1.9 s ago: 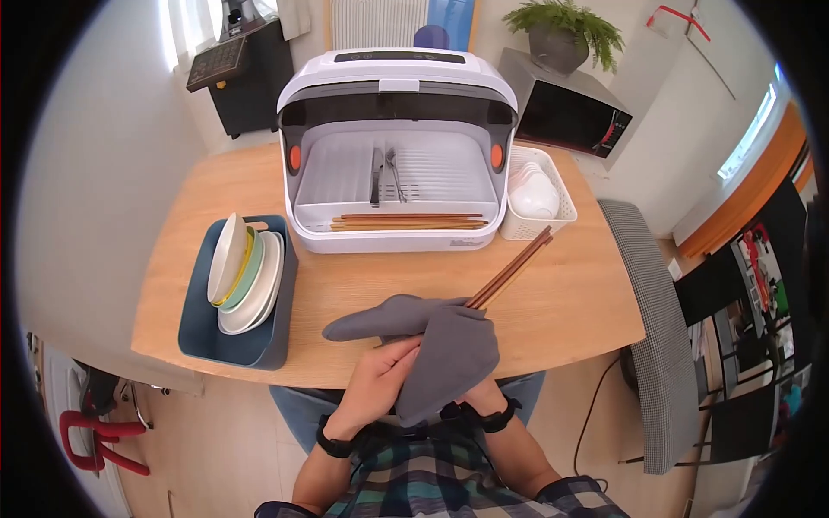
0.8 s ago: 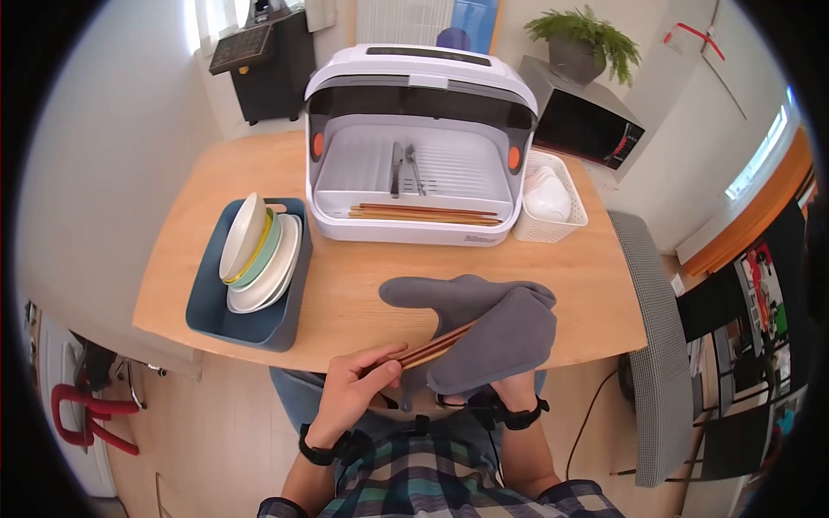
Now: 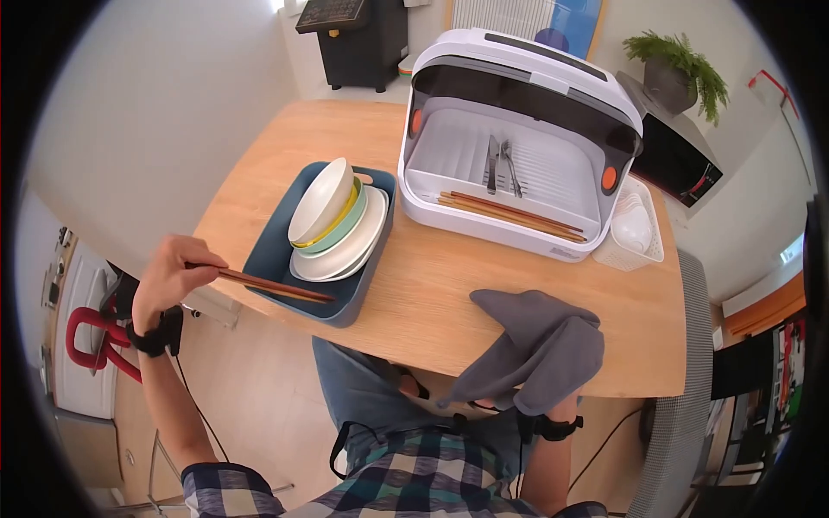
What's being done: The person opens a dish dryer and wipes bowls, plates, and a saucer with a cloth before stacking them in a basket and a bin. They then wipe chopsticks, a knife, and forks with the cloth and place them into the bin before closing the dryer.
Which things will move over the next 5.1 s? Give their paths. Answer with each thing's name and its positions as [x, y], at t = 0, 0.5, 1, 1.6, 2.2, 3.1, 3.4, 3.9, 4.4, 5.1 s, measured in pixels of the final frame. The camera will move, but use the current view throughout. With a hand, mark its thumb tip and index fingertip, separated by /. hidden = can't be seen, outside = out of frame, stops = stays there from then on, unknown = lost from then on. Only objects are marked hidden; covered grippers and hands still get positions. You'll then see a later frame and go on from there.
gray cloth: hidden hidden hidden [538, 349] [531, 347] [544, 357] [534, 360] [560, 353] [562, 347] [547, 347]
bunch of light wooden chopsticks: hidden hidden hidden hidden [530, 217] [577, 340] [567, 330] [549, 352] [431, 346] [282, 291]
left hand: [208, 276]/[220, 269] [223, 281]/[232, 264] [478, 259]/[485, 240] [491, 227]/[494, 206] [475, 211]/[495, 200] [511, 369]/[523, 357] [506, 359]/[514, 355] [494, 377]/[498, 371] [341, 378]/[349, 356] [229, 286]/[247, 275]

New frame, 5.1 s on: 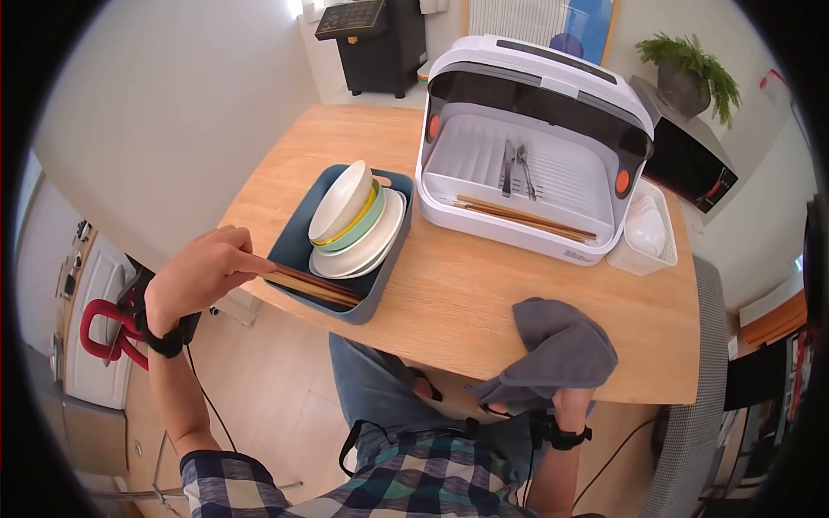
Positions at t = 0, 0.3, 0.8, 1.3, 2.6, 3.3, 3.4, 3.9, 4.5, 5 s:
gray cloth: [560, 350] [557, 351] [554, 352] [551, 351] [554, 352] [541, 371] [541, 369] [576, 364] [593, 362] [560, 354]
bunch of mixed light and brown chopsticks: hidden hidden [524, 221] [524, 221] [539, 216] [557, 325] [568, 324] [547, 353] [469, 362] [296, 283]
left hand: [249, 278]/[268, 268] [250, 283]/[273, 256] [371, 307]/[393, 278] [499, 221]/[496, 204] [498, 227]/[516, 212] [529, 359]/[541, 360] [530, 359]/[542, 357] [495, 369]/[507, 365] [372, 369]/[387, 343] [225, 271]/[240, 252]
right hand: [583, 349]/[580, 332] [583, 349]/[579, 333] [560, 352]/[564, 338] [550, 349]/[555, 334] [557, 349]/[559, 330] [530, 364]/[545, 333] [527, 364]/[541, 336] [578, 369]/[584, 336] [608, 377]/[604, 347] [579, 352]/[573, 329]

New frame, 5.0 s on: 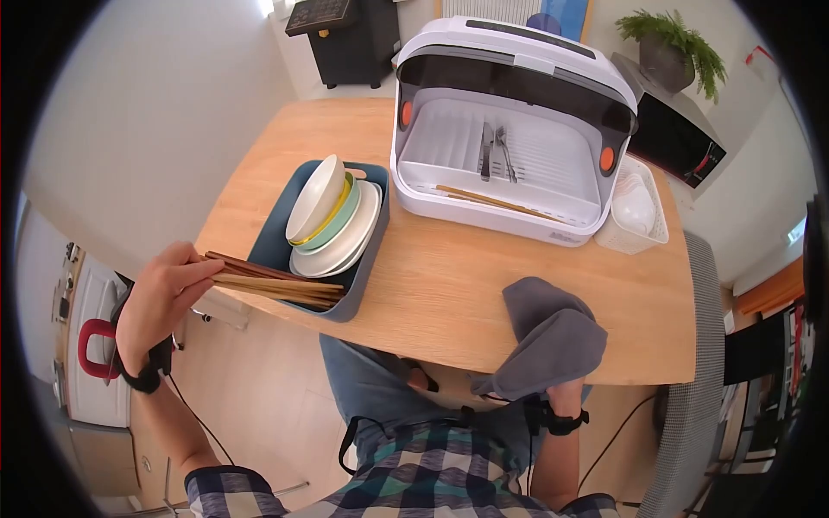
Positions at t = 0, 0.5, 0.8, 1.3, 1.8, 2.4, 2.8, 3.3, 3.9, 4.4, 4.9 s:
bunch of light bamboo chopsticks: [500, 205] [500, 205] [500, 205] [500, 205] [500, 205] [500, 205] [500, 205] [504, 210] [502, 208] [539, 207] [569, 315]
left hand: [203, 281]/[216, 260] [234, 289]/[248, 262] [237, 283]/[248, 270] [221, 271]/[250, 245] [228, 264]/[246, 250] [491, 219]/[496, 203] [491, 205]/[482, 192] [493, 207]/[482, 202] [490, 210]/[484, 201] [494, 226]/[506, 201] [504, 347]/[514, 334]
right hand: [571, 336]/[563, 313] [563, 335]/[555, 317] [565, 338]/[559, 321] [567, 338]/[560, 320] [556, 340]/[554, 322] [536, 337]/[544, 315] [533, 340]/[543, 317] [536, 338]/[543, 315] [542, 335]/[543, 313] [543, 338]/[543, 316] [581, 338]/[578, 309]

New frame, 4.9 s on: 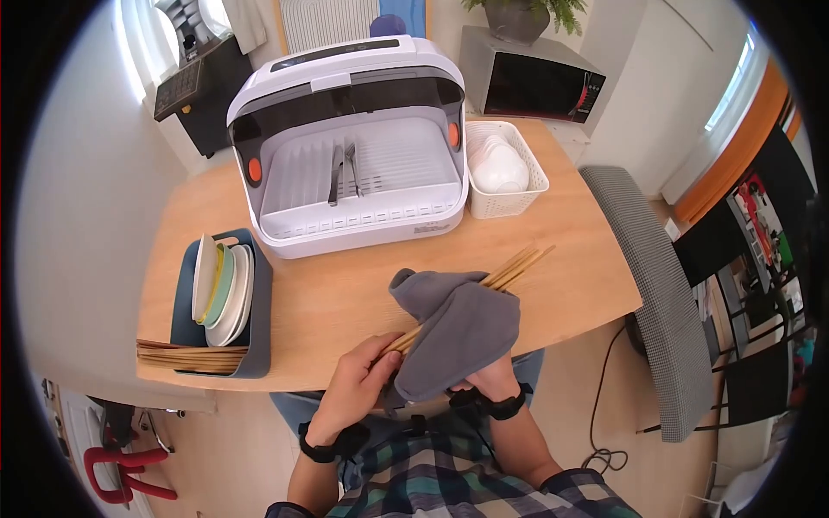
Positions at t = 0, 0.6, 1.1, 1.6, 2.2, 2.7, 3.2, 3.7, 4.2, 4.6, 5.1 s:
gray cloth: [459, 324] [420, 345] [435, 337] [485, 312] [457, 326] [457, 327] [454, 330] [443, 334] [442, 331] stops
bunch of light bamboo chopsticks: [466, 298] [444, 294] [442, 316] [418, 355] [191, 369] [198, 359] [203, 359] [192, 359] stops
silver table knife: [334, 175] [334, 175] [334, 175] [334, 175] [334, 175] [334, 175] [334, 175] [334, 175] [332, 174] [312, 159] [452, 287]
left hand: [396, 355]/[404, 339] [384, 353]/[399, 345] [376, 363]/[389, 362] [345, 395]/[350, 375] [134, 387]/[136, 368] [160, 372]/[165, 340] [155, 365]/[165, 336] [318, 230]/[316, 234] [330, 192]/[320, 202] [304, 191]/[304, 195] [399, 362]/[409, 344]
right hand: [470, 320]/[460, 293] [410, 346]/[412, 312] [445, 335]/[444, 298] [505, 315]/[490, 292] [491, 313]/[482, 298] [468, 313]/[465, 297] [466, 317]/[460, 300] [441, 327]/[444, 303] [437, 323]/[437, 299] [441, 320]/[438, 301] [455, 313]/[440, 291]

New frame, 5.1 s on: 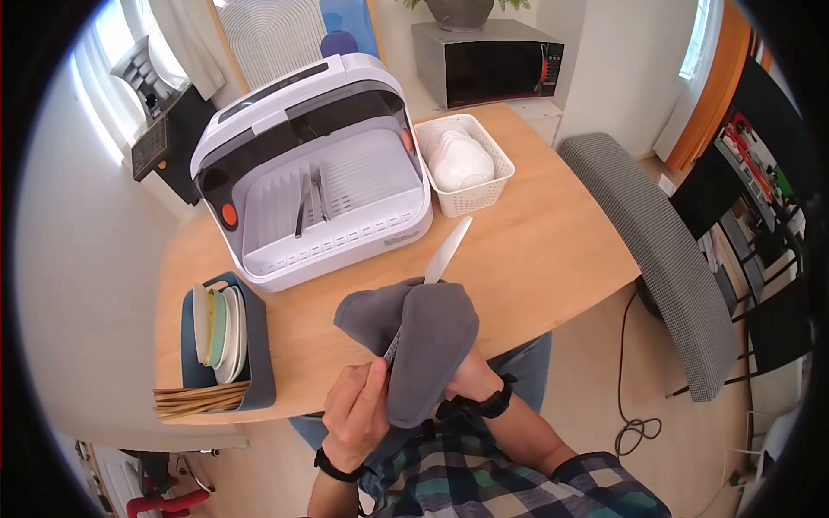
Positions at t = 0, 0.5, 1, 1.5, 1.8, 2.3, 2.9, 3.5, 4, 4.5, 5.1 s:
gray cloth: [417, 339] [412, 357] [395, 377] [422, 351] [431, 345] [458, 320] [461, 320] [457, 322] [446, 329] [442, 333] [425, 338]
silver table knife: [421, 295] [420, 297] [375, 288] [288, 298] [405, 362] [205, 379] [203, 407] [196, 407] [189, 407] stops
silver table knife: [302, 207] [302, 207] [302, 207] [302, 207] [302, 207] [302, 207] [302, 207] [302, 207] [301, 206] [297, 201] [419, 310]
left hand: [378, 376]/[380, 359] [374, 383]/[380, 371] [338, 363]/[339, 354] [298, 353]/[322, 353] [385, 399]/[401, 408] [197, 432]/[191, 420] [174, 414]/[181, 405] [198, 388]/[195, 377] [294, 227]/[290, 249] [275, 227]/[278, 240] [380, 378]/[373, 369]
right hand: [430, 319]/[415, 299] [393, 370]/[391, 328] [372, 392]/[363, 373] [417, 358]/[412, 323] [434, 347]/[427, 315] [474, 298]/[466, 288] [475, 295]/[468, 282] [474, 301]/[465, 289] [460, 310]/[450, 298] [449, 316]/[443, 303] [433, 323]/[423, 298]

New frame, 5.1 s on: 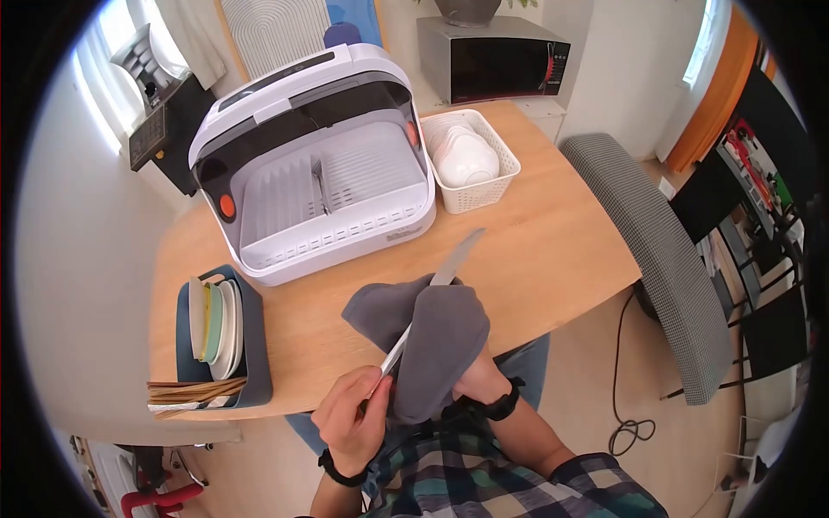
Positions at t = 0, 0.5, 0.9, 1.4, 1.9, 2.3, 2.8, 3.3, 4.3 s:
gray cloth: [427, 337] [415, 357] [393, 365] [427, 342] [467, 302] [452, 314] [457, 314] [448, 319] [433, 328]
silver table knife: [422, 308] [413, 309] [369, 287] [262, 292] [333, 365] [176, 397] [199, 406] [204, 396] [204, 396]
left hand: [382, 378]/[375, 369] [375, 384]/[382, 377] [343, 353]/[344, 339] [285, 349]/[310, 346] [313, 412]/[328, 404] [165, 421]/[159, 408] [181, 418]/[189, 404] [202, 402]/[201, 390] [322, 200]/[314, 218]
right hand: [437, 322]/[426, 296] [388, 367]/[387, 334] [367, 382]/[362, 364] [412, 347]/[409, 321] [476, 325]/[475, 289] [480, 301]/[463, 280] [495, 291]/[469, 281] [485, 310]/[460, 292] [464, 305]/[437, 306]

